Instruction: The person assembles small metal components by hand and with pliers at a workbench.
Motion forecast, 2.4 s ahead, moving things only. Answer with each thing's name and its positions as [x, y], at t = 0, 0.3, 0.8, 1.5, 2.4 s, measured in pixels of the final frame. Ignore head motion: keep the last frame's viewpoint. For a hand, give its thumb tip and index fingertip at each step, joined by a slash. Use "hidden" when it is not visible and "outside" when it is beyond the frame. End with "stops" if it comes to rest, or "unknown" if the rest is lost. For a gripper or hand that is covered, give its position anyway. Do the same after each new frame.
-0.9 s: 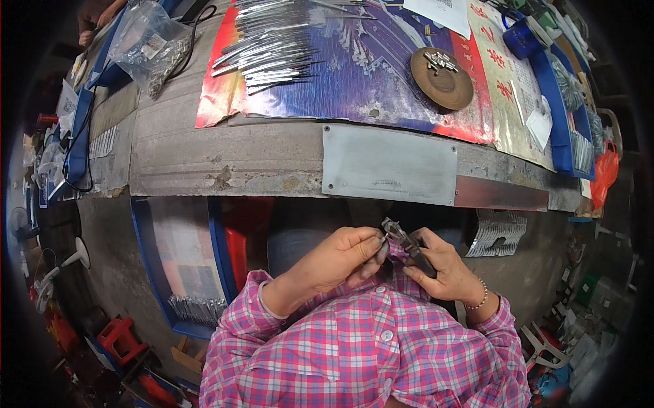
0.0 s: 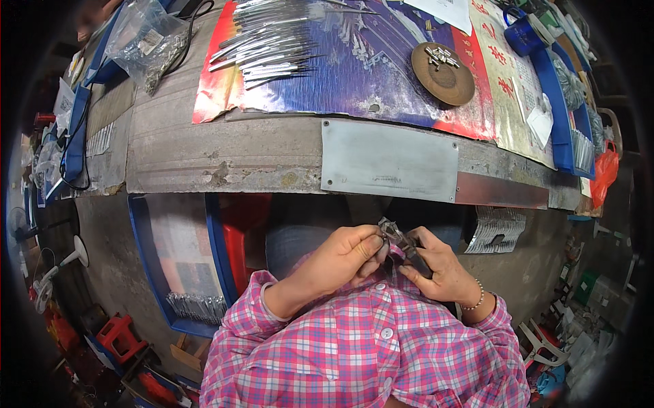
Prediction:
black-handled pliers: [405, 247] [431, 226] [503, 112] [506, 116] [506, 116]
slim metal tweezers: [381, 239] [367, 210] [394, 222] [402, 225] [408, 238]
left hand: [384, 237]/[382, 259] [367, 217]/[380, 234] [390, 231]/[402, 236] [398, 233]/[406, 249] [401, 248]/[403, 261]
right hand: [403, 273]/[403, 259] [423, 265]/[422, 252] [497, 128]/[511, 124] [406, 223]/[406, 223] [443, 203]/[438, 202]

